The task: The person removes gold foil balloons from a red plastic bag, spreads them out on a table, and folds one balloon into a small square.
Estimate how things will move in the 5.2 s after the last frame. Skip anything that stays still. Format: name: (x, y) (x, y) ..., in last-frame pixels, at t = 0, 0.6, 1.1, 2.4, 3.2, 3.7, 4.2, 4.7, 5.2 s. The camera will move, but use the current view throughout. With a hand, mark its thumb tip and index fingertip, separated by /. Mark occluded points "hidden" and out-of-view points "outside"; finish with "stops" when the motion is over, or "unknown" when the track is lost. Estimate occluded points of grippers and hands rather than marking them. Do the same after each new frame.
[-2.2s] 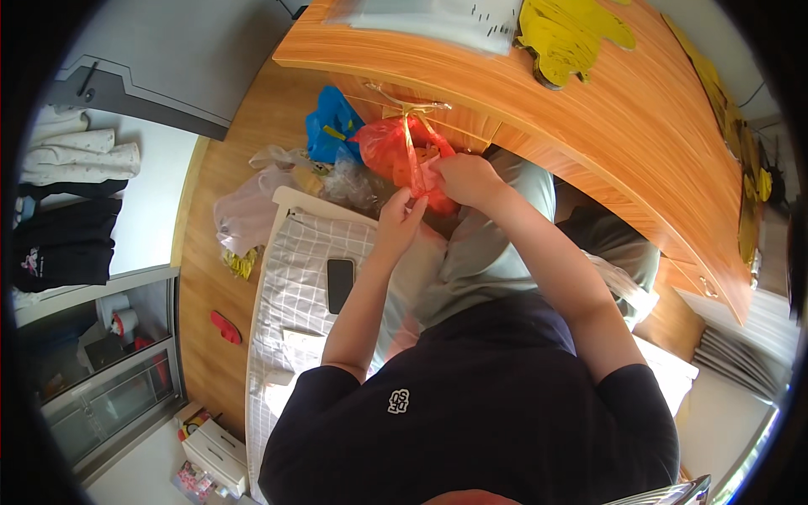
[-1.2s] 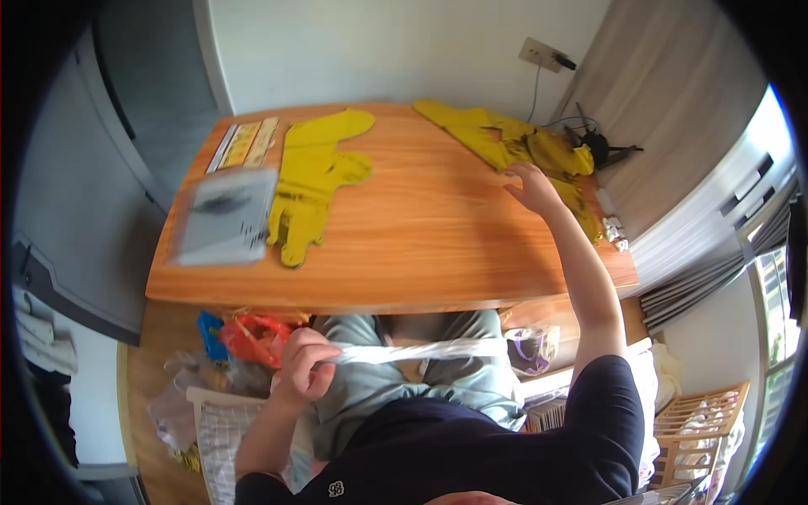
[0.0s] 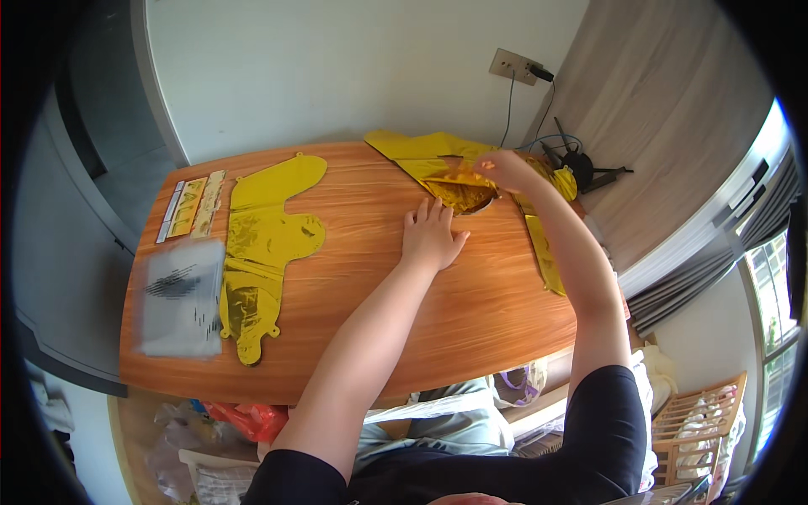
gold foil letter A balloon: (444, 164) (446, 130) (531, 65) (582, 409) (430, 290) (394, 279) (352, 316) stops
left hand: (464, 233)/(445, 204) (467, 238)/(451, 210) (472, 238)/(457, 213) (537, 474)/(562, 416) (354, 275)/(360, 243) (341, 305)/(333, 261) (282, 313)/(261, 272) (271, 343)/(226, 315) (262, 345)/(239, 330)
right hand: (475, 169)/(475, 168) (499, 68)/(504, 69) (566, 40)/(570, 37) (610, 437)/(616, 434) (539, 165)/(545, 131) (465, 340)/(459, 313) (438, 327)/(433, 311) (258, 337)/(261, 317) (244, 284)/(258, 290)

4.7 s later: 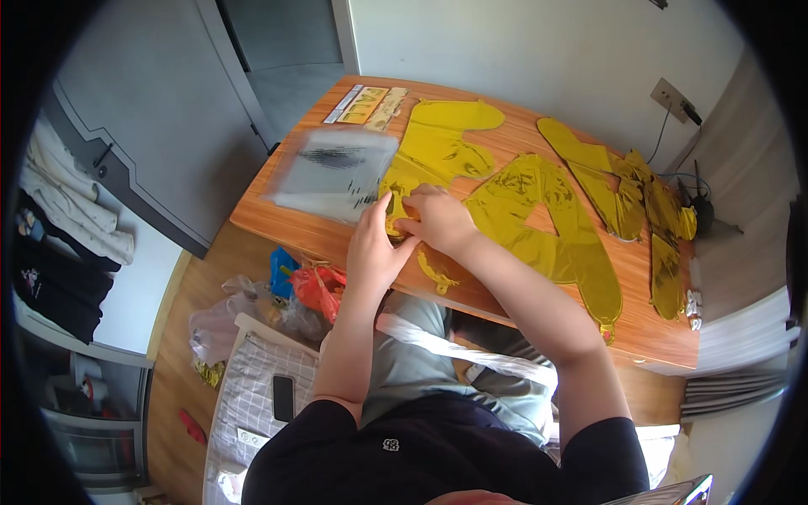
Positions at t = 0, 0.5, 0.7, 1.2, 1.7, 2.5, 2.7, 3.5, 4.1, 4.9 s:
gold foil letter F balloon: (429, 154) (422, 155) (468, 136) (605, 88) (563, 231) (551, 231) (552, 227) (610, 226) stops
left hand: (413, 234)/(385, 193) (404, 232)/(388, 211) (421, 230)/(410, 217) (409, 232)/(396, 221) (405, 234)/(390, 216) (405, 234)/(391, 215) (401, 235)/(390, 215) (579, 253)/(599, 232) (656, 270)/(657, 266) (655, 269)/(649, 257)
right hand: (400, 226)/(408, 212) (408, 178)/(414, 190) (511, 122)/(499, 123) (627, 106)/(617, 111) (556, 329)/(544, 318) (543, 303)/(538, 278) (545, 299)/(538, 275) (658, 301)/(661, 294) (666, 288)/(668, 286) (662, 282)/(657, 289)

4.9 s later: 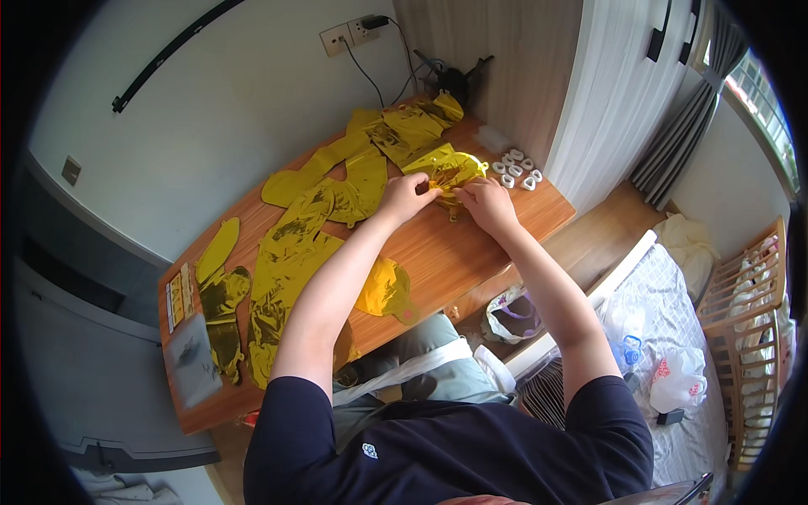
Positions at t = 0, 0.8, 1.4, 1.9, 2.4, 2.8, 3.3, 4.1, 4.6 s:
gold foil letter L balloon pair: (433, 154) (418, 132) (424, 60) (374, 193) (424, 300) (428, 319) (406, 282) (402, 293) (416, 287)
left hand: (441, 190)/(430, 184) (438, 185)/(427, 168) (434, 191)/(431, 179) (296, 140)/(378, 108) (387, 280)/(405, 254) (387, 327)/(393, 280) (359, 304)/(357, 286) (334, 316)/(343, 318) (367, 330)/(356, 311)
right hand: (458, 192)/(465, 197) (453, 165)/(456, 155) (457, 30)/(460, 20) (452, 276)/(432, 267) (486, 403)/(456, 356) (477, 272)/(461, 265) (463, 246)/(458, 225) (501, 223)/(491, 220) (507, 219)/(497, 213)

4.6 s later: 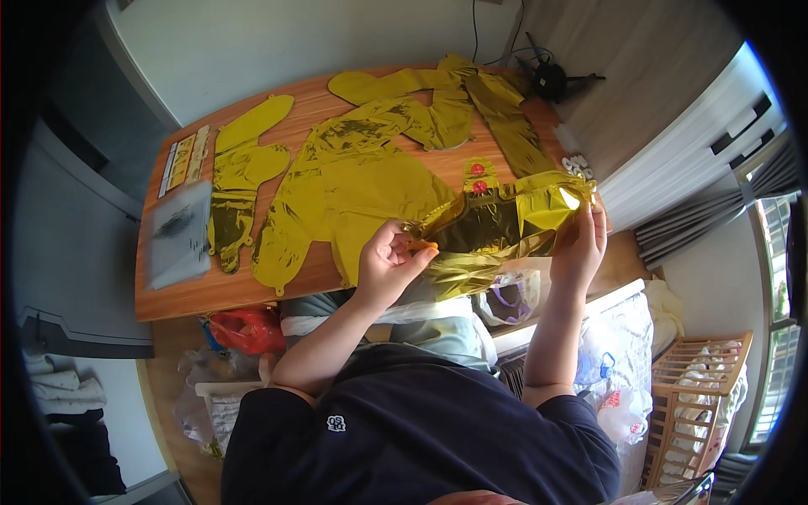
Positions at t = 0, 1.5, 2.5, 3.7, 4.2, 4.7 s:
gold foil letter L balloon pair: (495, 227) (485, 269) (370, 187) (364, 184) stops
left hand: (428, 251)/(422, 229) (391, 296)/(383, 287) (345, 131)/(331, 138) (335, 156)/(319, 135) unknown
right hand: (586, 206)/(582, 197) (606, 245)/(601, 238) (434, 109)/(444, 102) (423, 207)/(415, 197) unknown

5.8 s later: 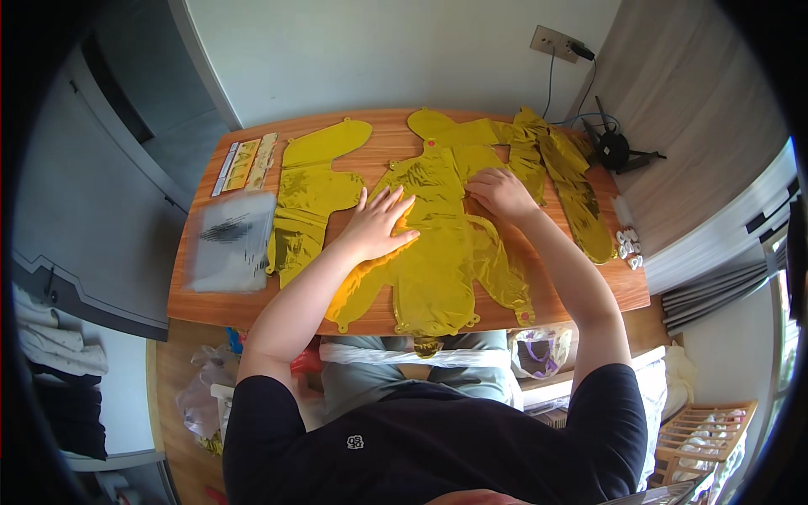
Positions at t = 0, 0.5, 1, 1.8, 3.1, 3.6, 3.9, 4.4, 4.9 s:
left hand: (417, 235)/(411, 196) (416, 236)/(410, 198) (415, 233)/(409, 192) (394, 260)/(390, 201) (394, 264)/(398, 207) (395, 274)/(406, 214) (400, 243)/(396, 200) (397, 229)/(389, 190) (411, 234)/(405, 195)
right hand: (475, 195)/(469, 187) (474, 195)/(471, 190) (484, 257)/(479, 244) (483, 254)/(480, 240) (475, 261)/(479, 241) (471, 259)/(479, 239) (475, 254)/(478, 239) stops

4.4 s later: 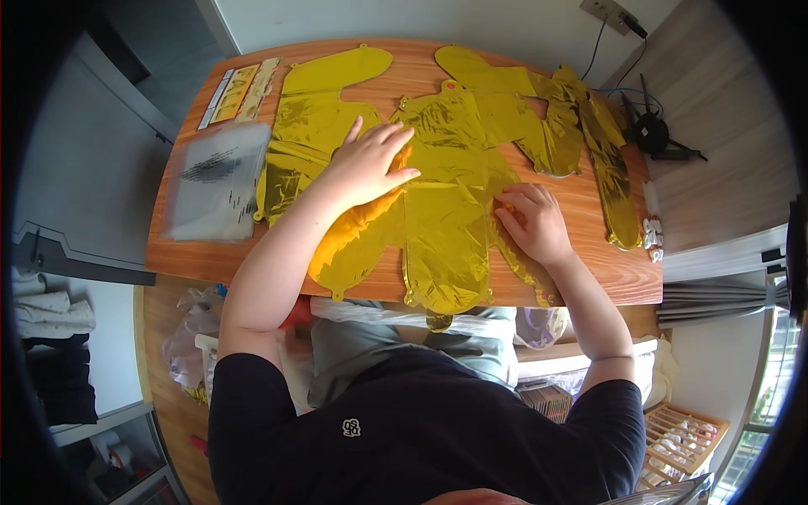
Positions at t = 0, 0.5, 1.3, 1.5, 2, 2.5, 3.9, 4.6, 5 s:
left hand: (413, 174)/(408, 128) (428, 182)/(425, 136) unknown
right hand: (504, 212)/(504, 198) (504, 213)/(503, 199) (519, 171)/(511, 154) (510, 144)/(498, 129) (506, 141)/(496, 126) (508, 101)/(530, 95) (462, 91)/(469, 71) (467, 105)/(458, 95) (458, 108)/(456, 89)

